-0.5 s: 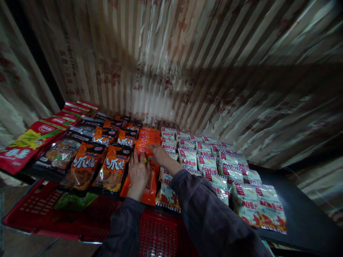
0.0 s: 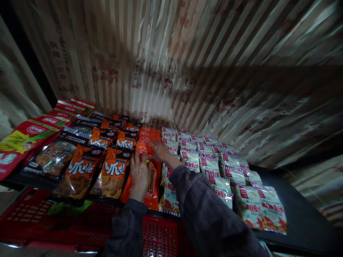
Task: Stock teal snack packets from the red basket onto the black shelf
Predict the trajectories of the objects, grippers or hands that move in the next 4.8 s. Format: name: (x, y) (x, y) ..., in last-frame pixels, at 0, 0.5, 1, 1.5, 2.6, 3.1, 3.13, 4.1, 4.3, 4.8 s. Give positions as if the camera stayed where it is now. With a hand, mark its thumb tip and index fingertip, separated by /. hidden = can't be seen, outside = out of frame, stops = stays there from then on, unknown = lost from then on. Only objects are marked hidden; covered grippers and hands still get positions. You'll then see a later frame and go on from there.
right hand: (147, 157)/(148, 142) (147, 155)/(153, 141) (146, 166)/(155, 157) (146, 163)/(155, 155) (148, 159)/(154, 153) (148, 159)/(155, 153) (148, 158)/(155, 153) (150, 161)/(154, 155) stops

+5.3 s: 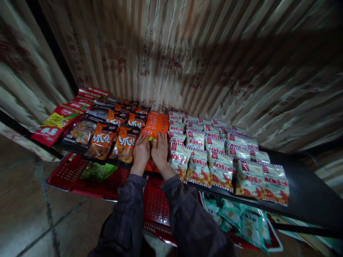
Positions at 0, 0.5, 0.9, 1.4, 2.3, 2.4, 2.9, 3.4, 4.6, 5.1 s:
left hand: (147, 142)/(149, 137) (147, 155)/(150, 148) (148, 154)/(151, 147) (145, 151)/(149, 147) (148, 150)/(149, 144) (149, 151)/(150, 143) (152, 151)/(151, 143) (153, 152)/(153, 142) (150, 151)/(149, 140) (151, 152)/(149, 140)
right hand: (156, 141)/(158, 134) (150, 160)/(152, 148) (152, 158)/(152, 146) (153, 156)/(153, 145) (156, 146)/(159, 142) (157, 145)/(160, 140) (158, 142)/(161, 137) (160, 141)/(163, 137) (163, 140)/(161, 138) (163, 138)/(161, 136)

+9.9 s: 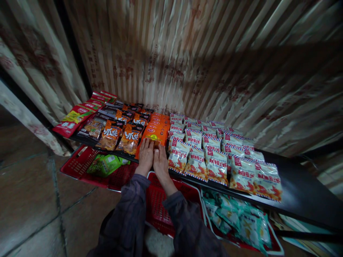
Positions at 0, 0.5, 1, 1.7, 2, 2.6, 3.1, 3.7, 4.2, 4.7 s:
left hand: (152, 148)/(153, 142) (151, 149)/(151, 143) (151, 149)/(150, 142) (152, 148)/(152, 141) (154, 148)/(156, 141) (164, 151)/(167, 147) (183, 173)/(188, 167) (184, 172)/(191, 163) (181, 166)/(185, 156) (179, 164)/(181, 153)
right hand: (157, 149)/(158, 145) (157, 150)/(157, 146) (156, 151)/(156, 147) (156, 152)/(156, 146) (157, 152)/(156, 146) (174, 169)/(172, 158) (194, 195)/(189, 183) (211, 189)/(214, 175) (195, 168)/(195, 157) (192, 164)/(193, 153)

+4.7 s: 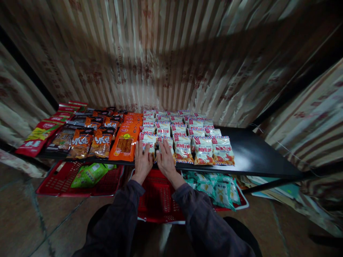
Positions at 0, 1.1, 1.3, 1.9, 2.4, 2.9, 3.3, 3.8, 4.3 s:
left hand: (149, 154)/(149, 144) (147, 152)/(143, 141) (146, 150)/(142, 140) (148, 144)/(143, 134) (148, 141)/(144, 132) (147, 140)/(144, 132) (152, 142)/(152, 135) (165, 159)/(168, 150) (162, 158)/(164, 149)
right hand: (158, 152)/(158, 142) (149, 139)/(155, 131) (151, 134)/(155, 127) (149, 128)/(154, 123) (148, 128)/(152, 123) (148, 128)/(152, 123) (166, 137)/(169, 129) (170, 154)/(171, 147) (169, 149)/(170, 143)

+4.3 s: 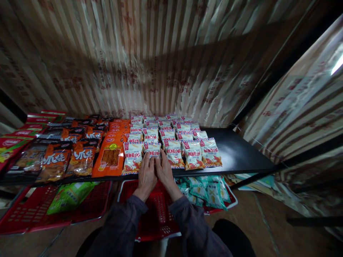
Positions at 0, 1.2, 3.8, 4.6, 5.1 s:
left hand: (152, 167)/(154, 157) (153, 162)/(154, 152) (137, 123)/(138, 122) (136, 123)/(136, 122) (141, 123)/(142, 122)
right hand: (158, 156)/(159, 150) (155, 144)/(158, 136) (153, 122)/(156, 120) (152, 124)/(156, 119) (157, 120)/(158, 115)

